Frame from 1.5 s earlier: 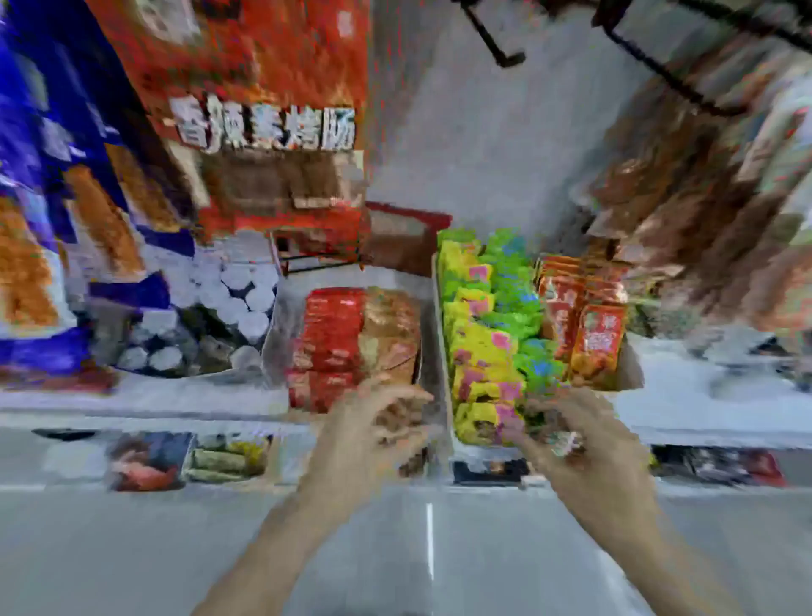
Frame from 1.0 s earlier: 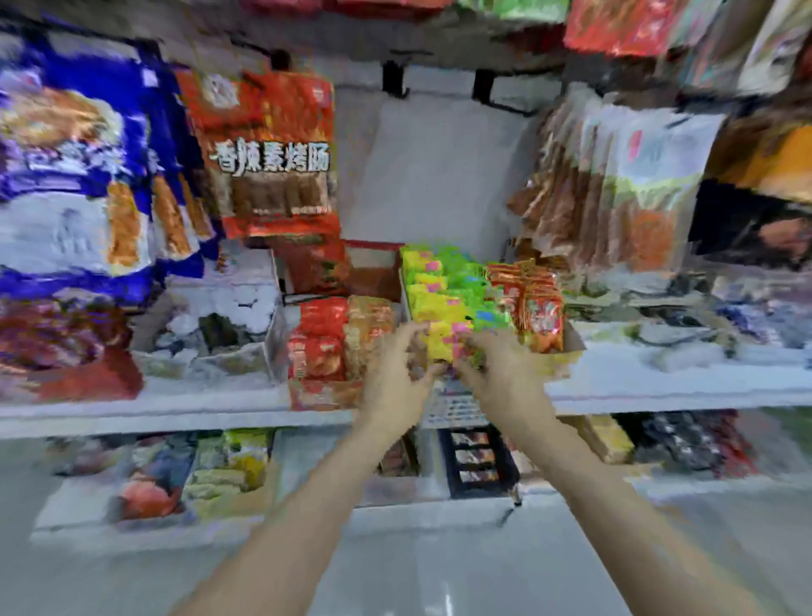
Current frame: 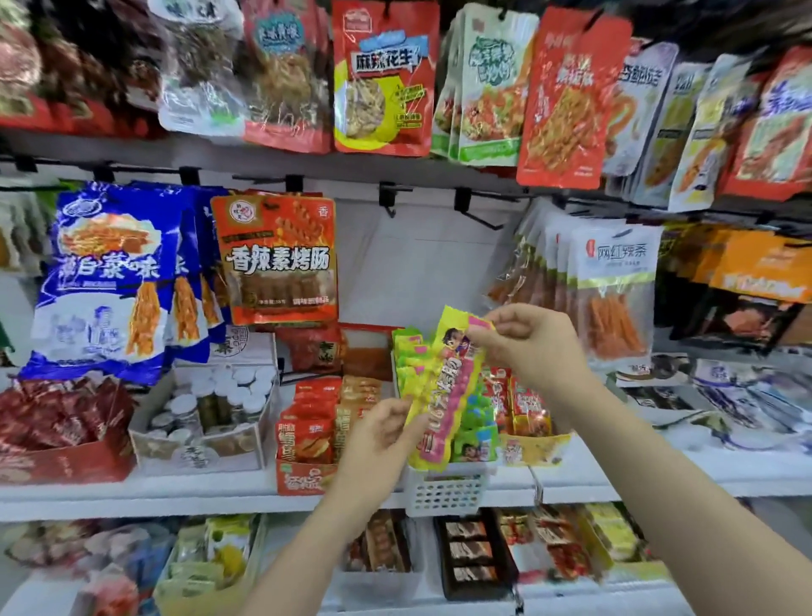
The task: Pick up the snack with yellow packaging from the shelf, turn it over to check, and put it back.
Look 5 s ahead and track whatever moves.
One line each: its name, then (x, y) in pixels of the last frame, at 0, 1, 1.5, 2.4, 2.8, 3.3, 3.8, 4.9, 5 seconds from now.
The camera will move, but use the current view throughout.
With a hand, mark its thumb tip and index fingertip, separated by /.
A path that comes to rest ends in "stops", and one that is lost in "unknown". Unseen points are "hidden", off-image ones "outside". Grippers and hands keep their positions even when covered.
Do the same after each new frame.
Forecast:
yellow and pink sausage snack packet: (447, 387) (457, 421) (459, 404) (437, 391) (456, 405) (433, 439) (433, 448) stops
yellow and pink sausage snack packet: hidden hidden hidden hidden hidden hidden (428, 393) (452, 396) (468, 389)
left hand: (431, 420)/(424, 420) (457, 462)/(437, 421) (466, 469)/(447, 411) (426, 424)/(432, 410) (427, 437)/(427, 427) (415, 432)/(415, 436) (412, 375)/(410, 382) (453, 442)/(478, 444) (463, 447)/(477, 442)
right hand: (466, 331)/(481, 331) (506, 352)/(489, 357) (495, 354)/(486, 366) (478, 371)/(472, 355) (482, 369)/(483, 364) (439, 423)/(440, 414) (441, 391)/(454, 371) (479, 333)/(471, 330) (481, 332)/(465, 326)

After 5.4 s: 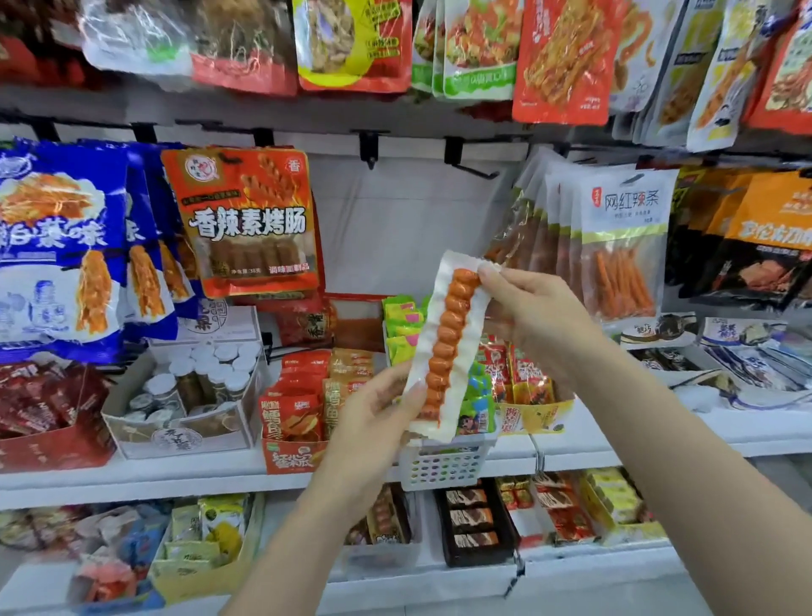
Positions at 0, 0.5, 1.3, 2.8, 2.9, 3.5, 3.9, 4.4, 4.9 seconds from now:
yellow and pink sausage snack packet: (448, 345) (431, 308) (459, 298) (456, 352) (443, 366) (423, 390) (418, 391) hidden hidden
yellow and pink sausage snack packet: hidden hidden hidden hidden hidden hidden hidden (424, 387) (453, 299)
left hand: (429, 385)/(439, 362) (418, 340)/(404, 316) (425, 390)/(398, 347) (418, 424)/(426, 423) (412, 426)/(419, 424) (404, 414)/(413, 410) (405, 414)/(416, 407) (412, 405)/(415, 407) (390, 357)/(405, 360)
right hand: (479, 271)/(458, 289) (460, 256)/(444, 266) (495, 257)/(488, 248) (485, 310)/(481, 306) (460, 324)/(460, 318) (418, 384)/(413, 367) (435, 364)/(433, 374) (435, 390)/(441, 378) (478, 245)/(483, 250)

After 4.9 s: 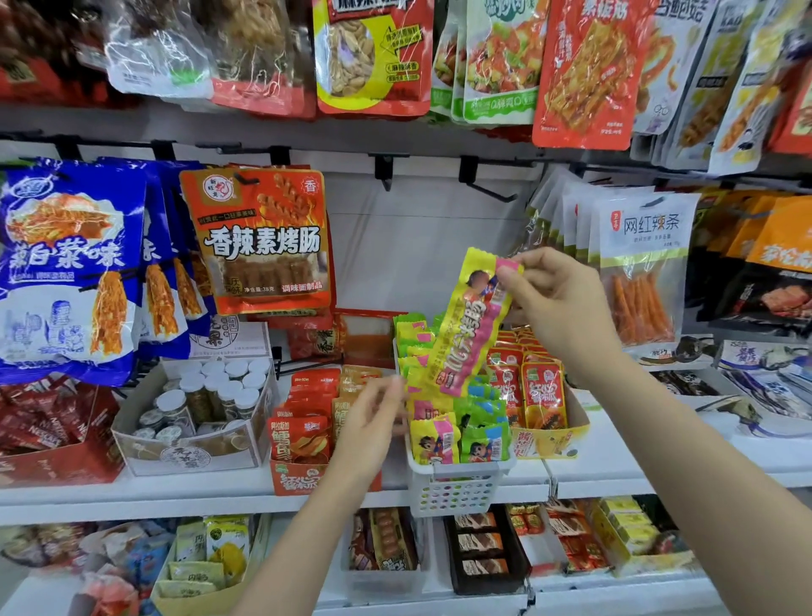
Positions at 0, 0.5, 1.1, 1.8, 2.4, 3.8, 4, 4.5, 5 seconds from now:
yellow and pink sausage snack packet: (469, 324) (439, 337) (444, 360) (436, 347) (492, 317) (439, 432) hidden hidden hidden
yellow and pink sausage snack packet: hidden hidden hidden hidden hidden (426, 401) (428, 397) (432, 387) (454, 312)
left hand: (403, 382)/(418, 383) (387, 369)/(420, 388) (437, 406)/(415, 397) (414, 402)/(398, 368) (439, 445)/(430, 402) (430, 445)/(421, 457) (429, 444)/(415, 455) (424, 432)/(422, 438) (404, 348)/(426, 357)
right hand: (496, 269)/(501, 275) (468, 271)/(478, 278) (464, 285)/(455, 298) (493, 282)/(462, 268) (525, 287)/(523, 281) (431, 427)/(430, 426) (434, 385)/(438, 389) (436, 360)/(447, 364) (478, 244)/(482, 253)

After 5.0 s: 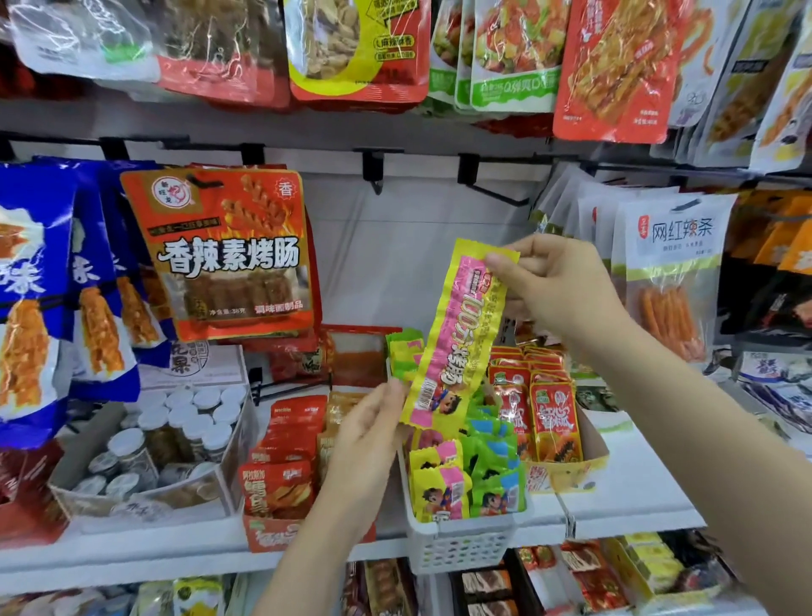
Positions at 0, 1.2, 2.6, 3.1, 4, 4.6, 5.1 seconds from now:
yellow and pink sausage snack packet: (459, 337) (463, 345) (479, 388) (442, 442) hidden hidden hidden
yellow and pink sausage snack packet: hidden hidden hidden hidden (435, 435) (425, 429) (451, 330)
left hand: (401, 383)/(426, 389) (375, 379)/(420, 378) (441, 515)/(447, 495) (434, 492)/(429, 487) (430, 490)/(434, 482) (432, 501)/(431, 450) (357, 409)/(376, 386)
right hand: (487, 256)/(491, 267) (494, 276)/(482, 279) (510, 329)/(493, 330) (428, 441)/(423, 411) (440, 412)/(444, 414) (432, 412)/(444, 408) (476, 245)/(478, 248)

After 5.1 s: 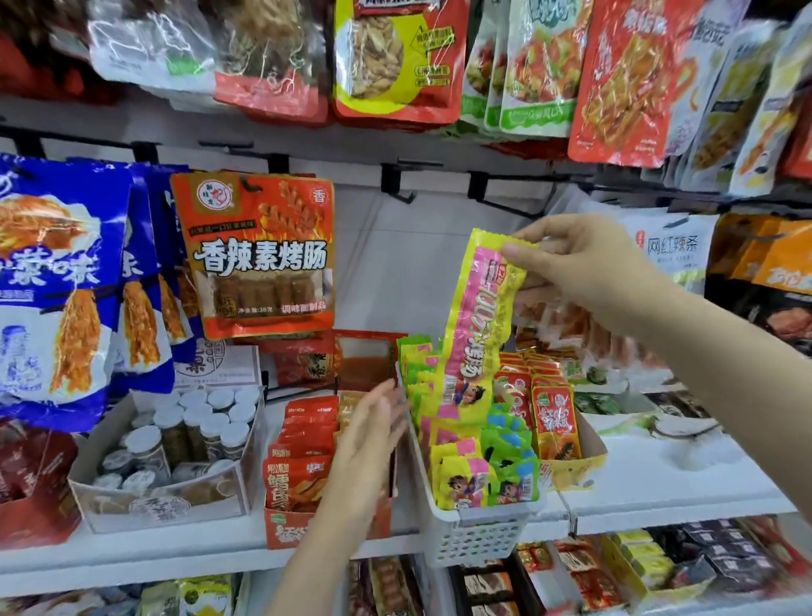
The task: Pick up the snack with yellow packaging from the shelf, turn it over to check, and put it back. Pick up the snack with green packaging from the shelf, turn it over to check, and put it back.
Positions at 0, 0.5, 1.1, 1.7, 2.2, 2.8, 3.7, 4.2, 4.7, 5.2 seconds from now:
yellow and pink sausage snack packet: hidden hidden hidden hidden hidden hidden hidden hidden (448, 433) (466, 391)
yellow and pink sausage snack packet: (478, 326) (461, 362) (458, 360) (437, 361) (502, 314) (513, 362) (485, 374) (452, 438) hidden hidden
left hand: (386, 401)/(399, 383) (440, 392)/(482, 397) (448, 392)/(445, 372) (446, 411)/(441, 394) (450, 419)/(440, 399) (462, 501)/(465, 485) (458, 500)/(462, 474) (450, 482)/(452, 476) (444, 484)/(448, 475) (454, 459)/(446, 450)
right hand: (502, 250)/(503, 253) (490, 284)/(491, 288) (492, 299)/(482, 295) (507, 268)/(476, 277) (544, 266)/(530, 260) (557, 323)/(547, 308) (528, 328)/(520, 317) (451, 434)/(452, 412) (462, 411)/(466, 407) (480, 339)/(482, 343)

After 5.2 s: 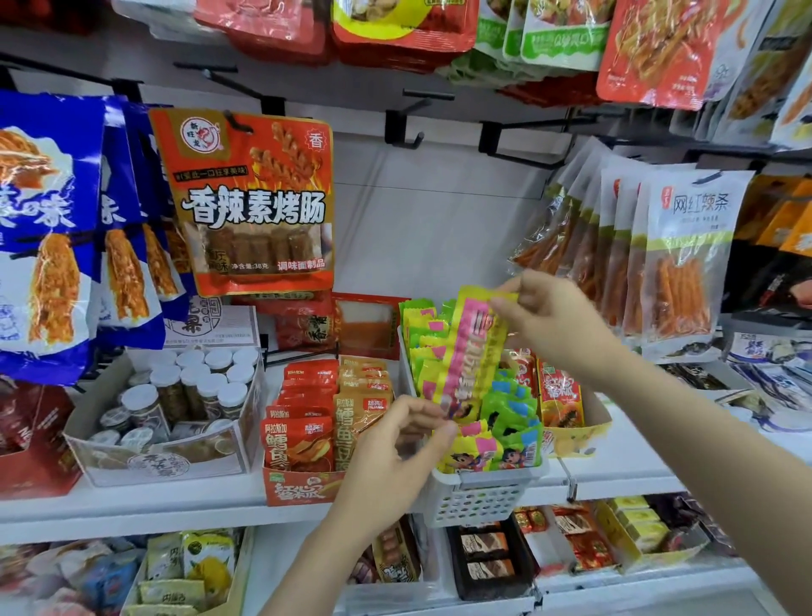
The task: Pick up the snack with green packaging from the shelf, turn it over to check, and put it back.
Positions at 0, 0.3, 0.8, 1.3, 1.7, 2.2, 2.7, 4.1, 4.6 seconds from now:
yellow and pink sausage snack packet: (471, 356) (505, 293) (473, 309) (441, 297) (439, 329) (457, 324) (502, 272) (512, 312) (512, 316)
left hand: (457, 423)/(448, 415) (434, 385)/(445, 391) (438, 389)/(435, 390) (420, 375)/(429, 345) (432, 375)/(395, 327) (425, 369)/(428, 341) (428, 381)/(430, 375) (432, 417)/(428, 423) (440, 430)/(427, 393)
right hand: (487, 302)/(489, 305) (532, 210)/(532, 216) (511, 231)/(510, 238) (478, 229)/(459, 224) (478, 261)/(474, 251) (512, 228)/(487, 221) (545, 234)/(537, 221) (555, 286)/(540, 271) (551, 288)/(539, 276)

